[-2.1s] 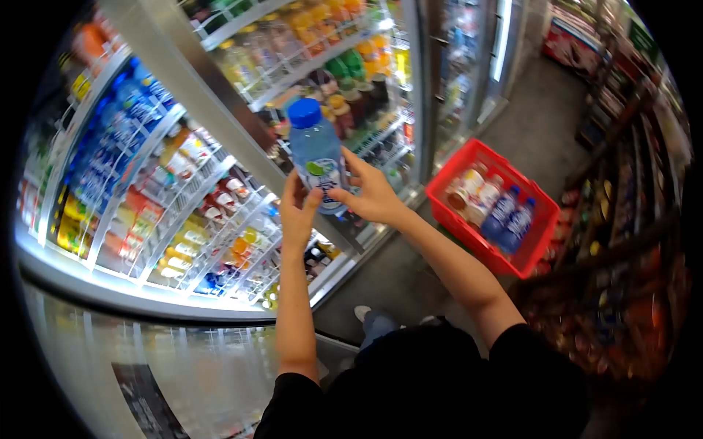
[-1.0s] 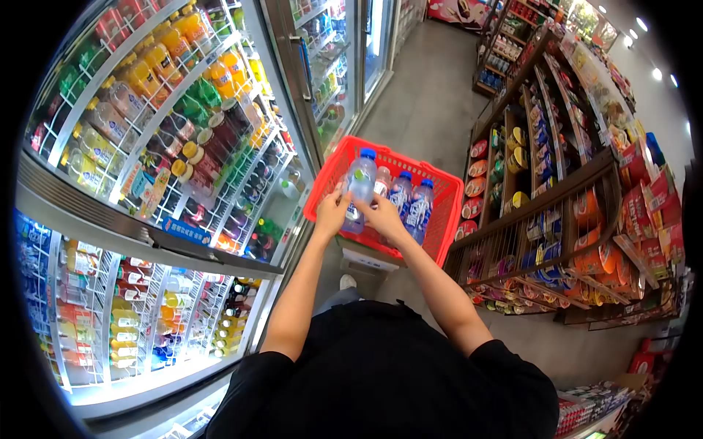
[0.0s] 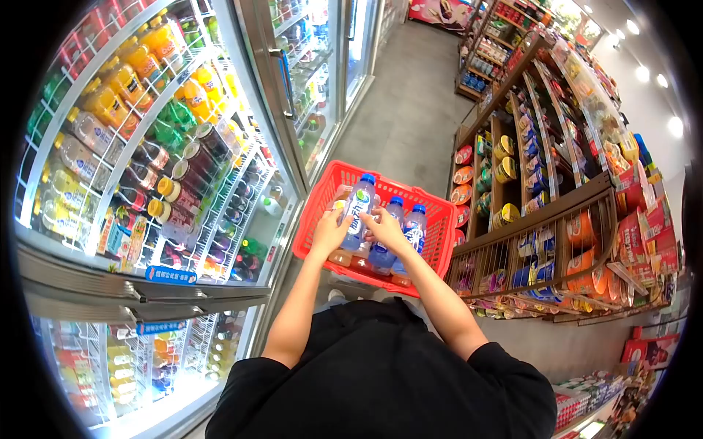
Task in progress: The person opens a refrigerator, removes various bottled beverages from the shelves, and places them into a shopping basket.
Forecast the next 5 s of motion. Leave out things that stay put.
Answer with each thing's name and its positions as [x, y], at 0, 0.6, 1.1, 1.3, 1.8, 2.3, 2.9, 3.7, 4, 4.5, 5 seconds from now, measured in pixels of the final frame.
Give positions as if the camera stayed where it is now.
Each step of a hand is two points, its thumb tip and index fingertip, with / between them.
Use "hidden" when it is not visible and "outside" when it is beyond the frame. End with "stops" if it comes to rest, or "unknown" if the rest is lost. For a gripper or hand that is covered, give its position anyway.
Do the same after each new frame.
blue-capped drink bottle with white label: [358, 211] [354, 224] [349, 227] stops
glass refrigerator door: [143, 368] [143, 368] [143, 368] [143, 368] [143, 368] [88, 379] [99, 383] [128, 438] outside hidden hidden
left hand: [349, 216]/[342, 209] [347, 238]/[336, 230] [341, 286]/[324, 277] [302, 317]/[286, 309] [218, 358]/[211, 350] [126, 322]/[148, 314] [129, 316]/[152, 312] [201, 402]/[220, 402] outside outside [136, 414]/[135, 400]
right hand: [360, 216]/[373, 214] [368, 241]/[371, 230] [373, 264]/[364, 256] [334, 295]/[322, 288] [236, 337]/[227, 333] [148, 310]/[147, 313] [157, 331]/[158, 333] [230, 346]/[224, 349] [253, 386]/[250, 390] [248, 412]/[243, 414] [176, 412]/[175, 412]

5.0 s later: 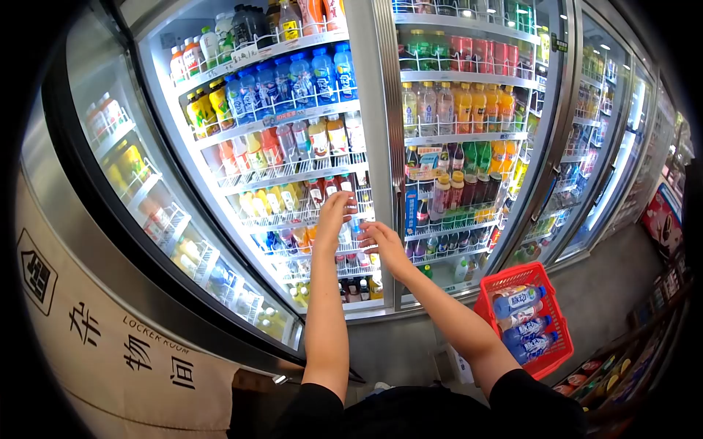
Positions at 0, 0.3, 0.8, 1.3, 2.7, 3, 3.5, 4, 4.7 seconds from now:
blue drink bottle with patterned label: [302, 79] [302, 79] [302, 79] [302, 79] [300, 78] [299, 78] [288, 79] [291, 123] [379, 175]
left hand: [344, 194]/[352, 195] [331, 198]/[342, 199] [281, 181]/[289, 181] [295, 129]/[299, 128] [309, 87]/[296, 87] [307, 88]/[291, 83] [300, 86]/[280, 72] [302, 135]/[292, 126] [383, 193]/[373, 174]
right hand: [371, 227]/[361, 229] [352, 204]/[342, 204] [331, 173]/[323, 173] [336, 139]/[331, 134] [306, 83]/[311, 76] [302, 84]/[312, 74] [291, 89]/[298, 69] [300, 142]/[303, 112] [387, 197]/[391, 162]

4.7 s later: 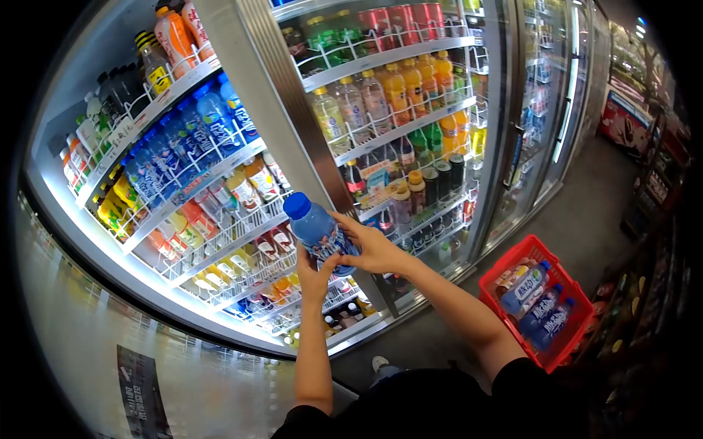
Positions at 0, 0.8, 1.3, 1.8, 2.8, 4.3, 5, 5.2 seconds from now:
blue drink bottle with patterned label: [322, 235] [516, 286] [548, 298] [547, 299] [539, 302] stops
glass refrigerator door: [132, 346] [132, 346] [132, 346] [132, 346] [132, 346] [218, 245] [212, 264] [218, 267]
left hand: [335, 255]/[313, 232] [516, 298]/[506, 275] [544, 303]/[542, 286] [543, 299]/[546, 286] [531, 300]/[536, 290] [323, 234]/[338, 256] [325, 239]/[343, 256] [332, 259]/[346, 279]
right hand: [342, 263]/[330, 215] [519, 308]/[534, 279] [551, 303]/[560, 297] [548, 299]/[554, 302] [568, 303]/[565, 297] [391, 263]/[380, 265] [403, 286]/[393, 287] [413, 287]/[402, 289]

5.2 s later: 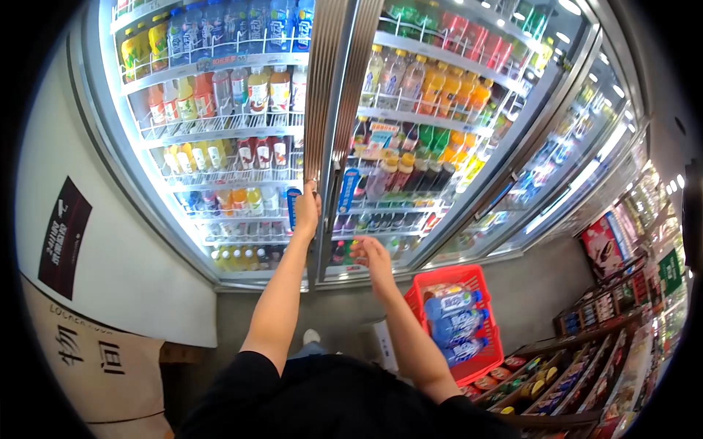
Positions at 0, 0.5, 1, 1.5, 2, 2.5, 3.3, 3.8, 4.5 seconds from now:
glass refrigerator door: [220, 126] [202, 214] [134, 398] [64, 196] stops
left hand: [309, 182]/[312, 205] [286, 265]/[292, 292] [261, 369]/[252, 374] [241, 255]/[246, 250] [194, 289]/[201, 286] [162, 269]/[170, 265] [205, 133]/[213, 134] [226, 68]/[230, 66] [276, 30]/[272, 31]
right hand: [366, 240]/[355, 239] [358, 271]/[344, 268] [322, 305]/[308, 304] [305, 270]/[290, 266] [246, 265]/[234, 261] [261, 237]/[249, 233] [258, 148]/[253, 143] [277, 70]/[280, 62] [283, 32]/[294, 19]

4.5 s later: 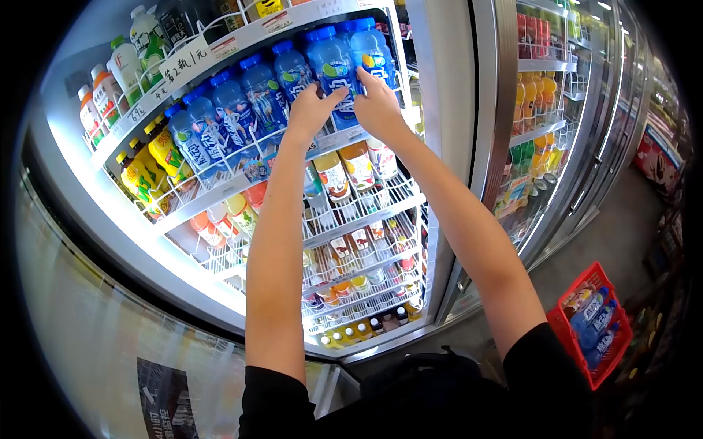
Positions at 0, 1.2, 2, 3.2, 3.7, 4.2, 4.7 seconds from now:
blue drink bottle with lime label: [334, 77] [336, 69] [348, 76] [552, 206] [631, 305] [612, 348] [610, 338]
left hand: [343, 93]/[330, 95] [349, 92]/[314, 71] [362, 111]/[325, 75] [570, 256]/[554, 208] [639, 321]/[634, 307] [617, 351]/[615, 339] [614, 342]/[616, 337]
right hand: [361, 95]/[362, 70] [356, 88]/[356, 57] [350, 108]/[370, 60] [561, 276]/[591, 219] [629, 330]/[642, 313] [615, 355]/[612, 358] [615, 341]/[613, 348]

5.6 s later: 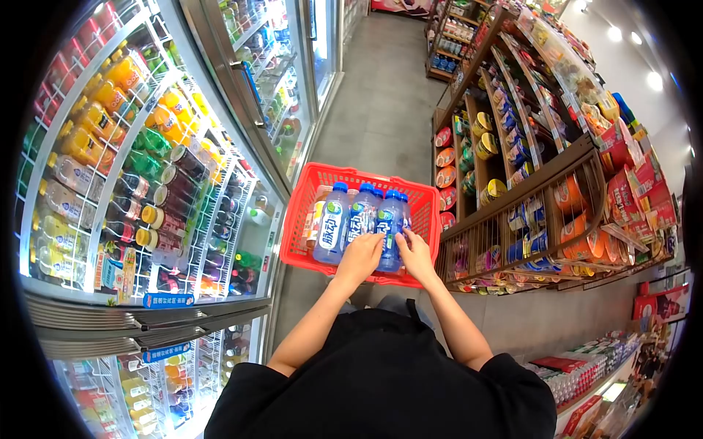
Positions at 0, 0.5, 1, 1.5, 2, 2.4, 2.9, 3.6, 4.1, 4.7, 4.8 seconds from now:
glass refrigerator door: [154, 390] [154, 390] [154, 390] [154, 390] [107, 409] [115, 419] [119, 428] outside hidden hidden hidden
left hand: [381, 243]/[381, 237] [376, 242]/[370, 230] [317, 333]/[308, 323] [212, 386]/[202, 379] [132, 346]/[153, 351] [132, 350]/[154, 357] [155, 367]/[178, 376] outside outside outside outside
right hand: [397, 237]/[405, 229] [416, 237]/[410, 226] [343, 308]/[328, 305] [238, 337]/[229, 338] [204, 337]/[197, 338] [210, 366]/[205, 367] [247, 361]/[239, 362] [278, 424]/[268, 425] outside outside outside

